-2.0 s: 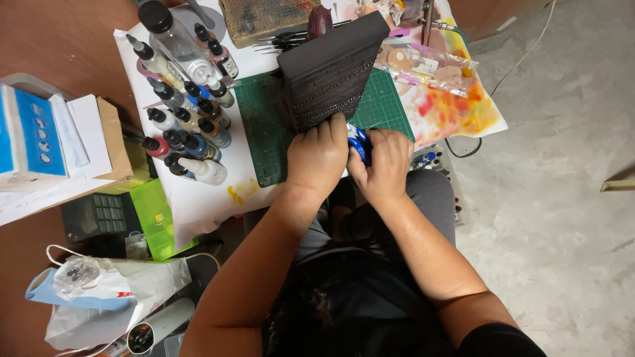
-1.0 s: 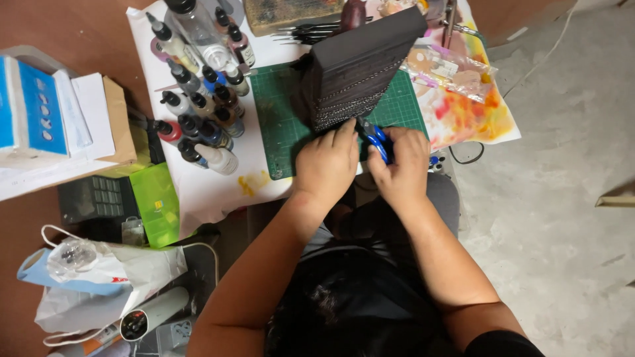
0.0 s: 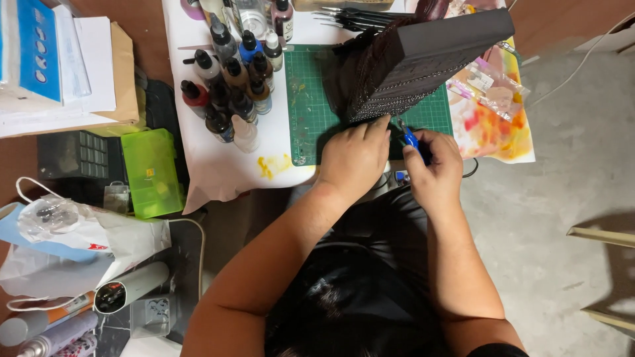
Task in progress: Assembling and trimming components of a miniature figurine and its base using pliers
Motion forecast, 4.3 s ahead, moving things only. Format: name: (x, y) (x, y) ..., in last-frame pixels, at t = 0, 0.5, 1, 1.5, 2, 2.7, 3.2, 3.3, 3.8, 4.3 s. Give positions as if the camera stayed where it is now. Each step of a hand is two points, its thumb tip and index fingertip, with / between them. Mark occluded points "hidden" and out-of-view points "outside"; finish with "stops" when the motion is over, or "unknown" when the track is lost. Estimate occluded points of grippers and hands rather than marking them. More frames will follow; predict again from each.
blue-handled cutting pliers: (411, 141) (412, 143) (417, 146) (422, 150) (422, 150) (423, 151) (424, 149) (424, 150) (423, 149) (417, 144)
left hand: (388, 133)/(386, 116) (396, 134)/(392, 129) (395, 121)/(400, 122) (398, 121)/(396, 122) (395, 121)/(396, 116) (398, 121)/(399, 125) (401, 118)/(400, 129) (401, 118)/(399, 129) (403, 118)/(400, 123) (385, 136)/(374, 144)

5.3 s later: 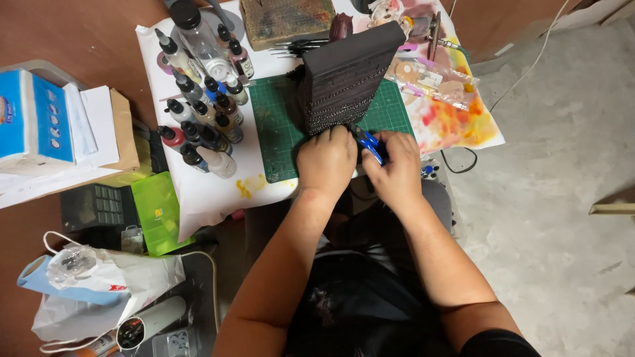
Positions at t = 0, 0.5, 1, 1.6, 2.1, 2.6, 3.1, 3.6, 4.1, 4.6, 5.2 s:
dark red figurine on a black wall base: (345, 81) (345, 81) (345, 81) (344, 82) (340, 81) (340, 81) (327, 93) (324, 97) (335, 101) (363, 86) (357, 99)
blue-handled cutting pliers: (369, 144) (381, 142) (418, 121) stops
left hand: (346, 135)/(341, 144) (322, 144)/(316, 148) (313, 136)/(286, 101) (315, 135)/(302, 115) (313, 134)/(300, 114) (317, 136)/(298, 108) (308, 138)/(290, 107) (304, 138)/(288, 110) (319, 136)/(302, 102) (401, 83)/(367, 47) (370, 90)/(348, 54)
right hand: (364, 153)/(375, 141) (376, 154)/(389, 135) (375, 136)/(379, 131) (361, 168)/(362, 153) (372, 162)/(375, 159) (396, 132)/(400, 129) (379, 137)/(380, 126) (383, 112)/(379, 115) (387, 106)/(383, 109) (391, 112)/(385, 113) (372, 139)/(369, 140)

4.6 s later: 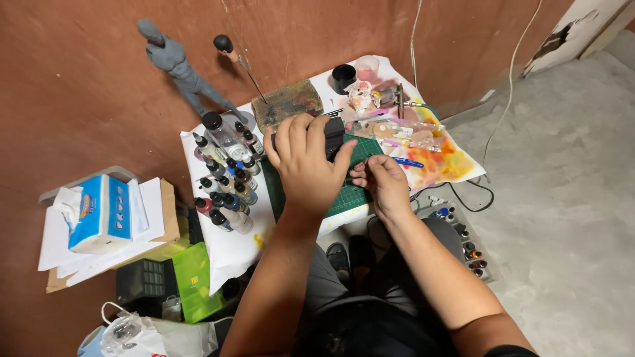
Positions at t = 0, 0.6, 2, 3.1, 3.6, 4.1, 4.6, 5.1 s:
dark red figurine on a black wall base: (329, 144) (325, 153) (301, 146) (309, 144) stops
left hand: (353, 138)/(325, 119) (331, 145)/(311, 126) (276, 137)/(281, 117) (303, 183)/(288, 159) (297, 176)/(285, 151) stops
right hand: (372, 161)/(368, 162) (355, 183)/(353, 184) (331, 198)/(328, 195) (330, 159)/(334, 160) (327, 164)/(329, 163) (327, 170)/(329, 171) (327, 164)/(328, 165) (327, 164)/(329, 164)

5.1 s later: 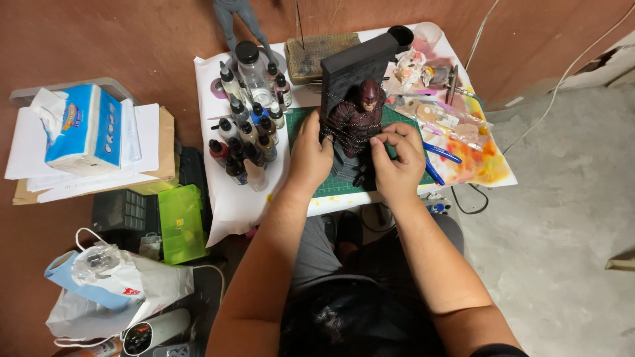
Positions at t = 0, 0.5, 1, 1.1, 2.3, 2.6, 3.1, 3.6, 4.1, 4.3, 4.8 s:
dark red figurine on a black wall base: (354, 109) (361, 99) stops
blue-handled cutting pliers: (436, 157) (436, 157) (436, 157) (436, 157) (436, 157) (436, 157) (436, 157) (426, 151) (430, 147) (438, 155) (400, 150)
left hand: (329, 139)/(320, 109) (359, 161)/(361, 149) (363, 155)/(366, 147) (362, 153)/(365, 147) (365, 145)/(367, 139) (363, 146)/(364, 142) stops
right hand: (374, 137)/(377, 138) (374, 150)/(376, 150) (372, 153)/(371, 153) (372, 152)/(371, 153) (374, 141)/(374, 141) (372, 144)/(372, 145) (383, 141)/(376, 142) (423, 167)/(437, 149) (432, 160)/(442, 142) (424, 164)/(432, 143) (402, 158)/(404, 135)

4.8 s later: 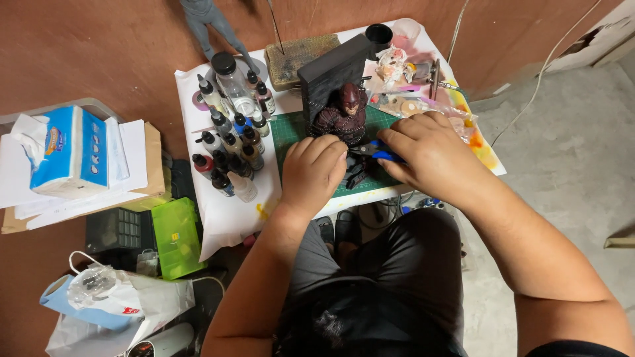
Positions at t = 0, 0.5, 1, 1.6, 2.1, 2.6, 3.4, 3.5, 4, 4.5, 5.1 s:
blue-handled cutting pliers: (379, 152) (379, 152) (379, 152) (386, 150) (391, 150) (392, 149) (391, 149) (391, 149) (390, 150) (381, 156) (376, 162)
right hand: (382, 160)/(383, 136) (379, 160)/(381, 138) (380, 159)/(382, 139) (385, 161)/(382, 142) (390, 160)/(386, 142) (391, 162)/(387, 147) (392, 161)/(387, 147) (392, 160)/(386, 146) (389, 159)/(388, 146) (376, 170)/(377, 141) (368, 170)/(373, 147)

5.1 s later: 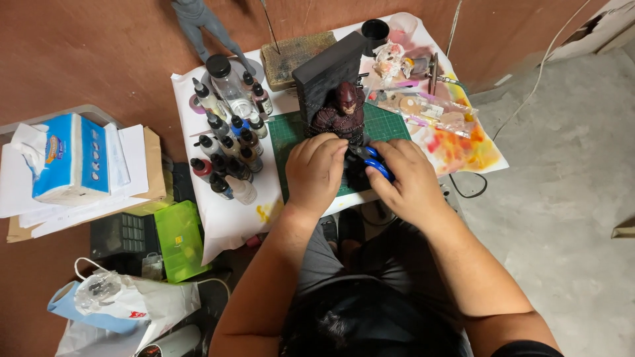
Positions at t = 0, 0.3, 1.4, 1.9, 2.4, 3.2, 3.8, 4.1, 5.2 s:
dark red figurine on a black wall base: (333, 103) (333, 103) (333, 103) (333, 103) (333, 103) (333, 103) (333, 103) (333, 103) (345, 111)
blue-handled cutting pliers: (374, 161) (373, 161) (377, 148) (377, 145) (374, 145) (372, 145) (372, 146) (372, 146) (390, 145)
left hand: (342, 145)/(344, 142) (342, 145)/(344, 142) (350, 143)/(350, 140) (344, 143)/(349, 138) (342, 140)/(348, 138) (342, 140)/(346, 138) (341, 142)/(347, 144) (340, 144)/(346, 146) (317, 86)/(323, 55)
right hand: (367, 168)/(371, 145) (368, 169)/(371, 149) (382, 157)/(389, 135) (381, 154)/(388, 131) (379, 155)/(386, 131) (377, 156)/(384, 134) (377, 155)/(383, 132) (378, 155)/(383, 133) (385, 151)/(383, 132)

